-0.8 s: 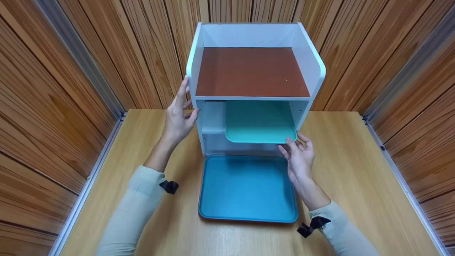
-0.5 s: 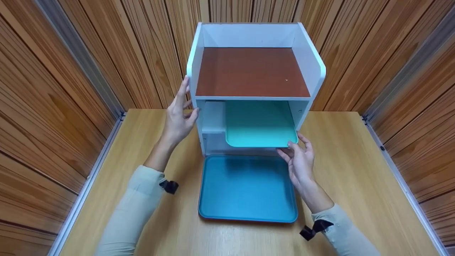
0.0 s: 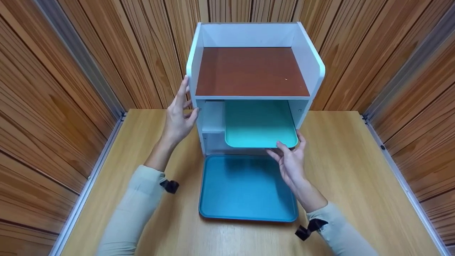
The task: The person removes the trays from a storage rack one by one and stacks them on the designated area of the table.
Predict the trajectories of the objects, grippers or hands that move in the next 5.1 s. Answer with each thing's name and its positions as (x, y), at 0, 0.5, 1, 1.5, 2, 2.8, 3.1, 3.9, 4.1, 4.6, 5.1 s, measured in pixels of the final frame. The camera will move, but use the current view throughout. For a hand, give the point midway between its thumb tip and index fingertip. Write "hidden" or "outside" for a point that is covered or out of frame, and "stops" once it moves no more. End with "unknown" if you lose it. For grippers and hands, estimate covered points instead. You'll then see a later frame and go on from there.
mint green plastic tray: (259, 120) (260, 126) (260, 133) (261, 140) (263, 148) (263, 170) (260, 183) (255, 186) (253, 188) (251, 187) (250, 186)
right hand: (292, 137) (295, 143) (302, 147) (308, 148) (312, 148) (313, 156) (307, 160) (293, 160) (289, 161) (287, 161) (287, 158)

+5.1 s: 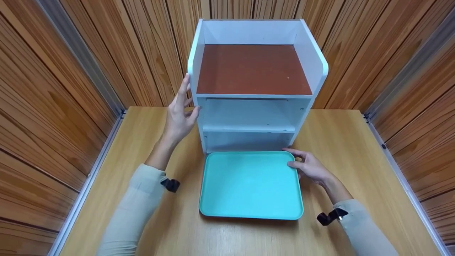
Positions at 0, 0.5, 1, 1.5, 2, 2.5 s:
left hand: (198, 91) (198, 91) (198, 91) (198, 92) (199, 99) (199, 110)
right hand: (288, 157) (288, 155) (288, 156) (292, 155) (294, 154) (300, 151)

